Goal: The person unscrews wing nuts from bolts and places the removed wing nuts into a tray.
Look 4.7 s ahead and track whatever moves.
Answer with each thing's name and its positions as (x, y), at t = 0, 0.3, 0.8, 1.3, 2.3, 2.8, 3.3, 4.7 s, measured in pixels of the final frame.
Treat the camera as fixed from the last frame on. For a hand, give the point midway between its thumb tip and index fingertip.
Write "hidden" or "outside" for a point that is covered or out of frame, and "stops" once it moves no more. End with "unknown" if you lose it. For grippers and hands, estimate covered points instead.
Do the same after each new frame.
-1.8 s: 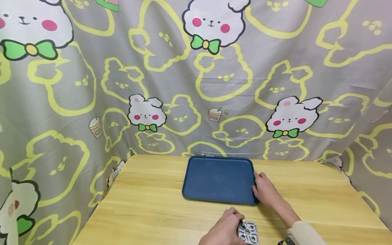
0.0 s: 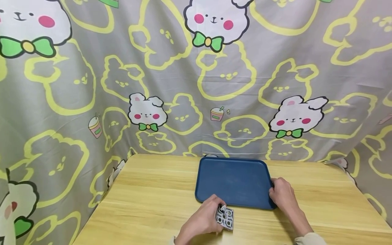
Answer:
square metal plate with bolt: (225, 217) (219, 208) (217, 203) (216, 197) (213, 188) (217, 190) (213, 188) (227, 188)
black wing nut: (222, 210) (218, 201) (214, 196) (212, 190) (210, 181) (215, 180) (216, 181) (232, 184)
left hand: (224, 221) (220, 212) (217, 205) (216, 201) (214, 190) (214, 188) (215, 185) (230, 190)
right hand: (274, 186) (274, 185) (274, 185) (274, 185) (274, 185) (271, 182) (258, 179) (233, 185)

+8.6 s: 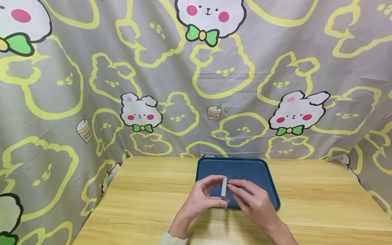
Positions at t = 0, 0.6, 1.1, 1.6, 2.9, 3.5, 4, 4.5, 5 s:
right hand: (231, 191) (235, 182) (234, 185) (234, 188) (230, 193) (235, 185) (234, 188) (231, 190) (231, 193)

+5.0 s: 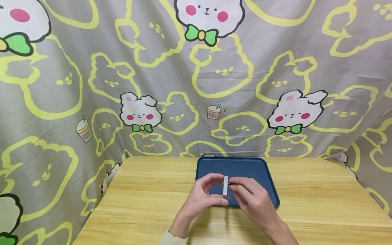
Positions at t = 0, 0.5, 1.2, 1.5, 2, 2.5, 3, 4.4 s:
right hand: (230, 192) (234, 183) (233, 186) (233, 187) (231, 191) (232, 185) (233, 184) (230, 188)

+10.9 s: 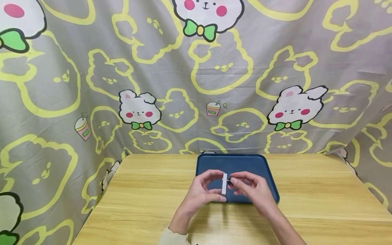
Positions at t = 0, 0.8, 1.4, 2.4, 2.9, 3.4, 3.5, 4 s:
right hand: (233, 178) (231, 183) (230, 186) (231, 188) (233, 179) (232, 181) stops

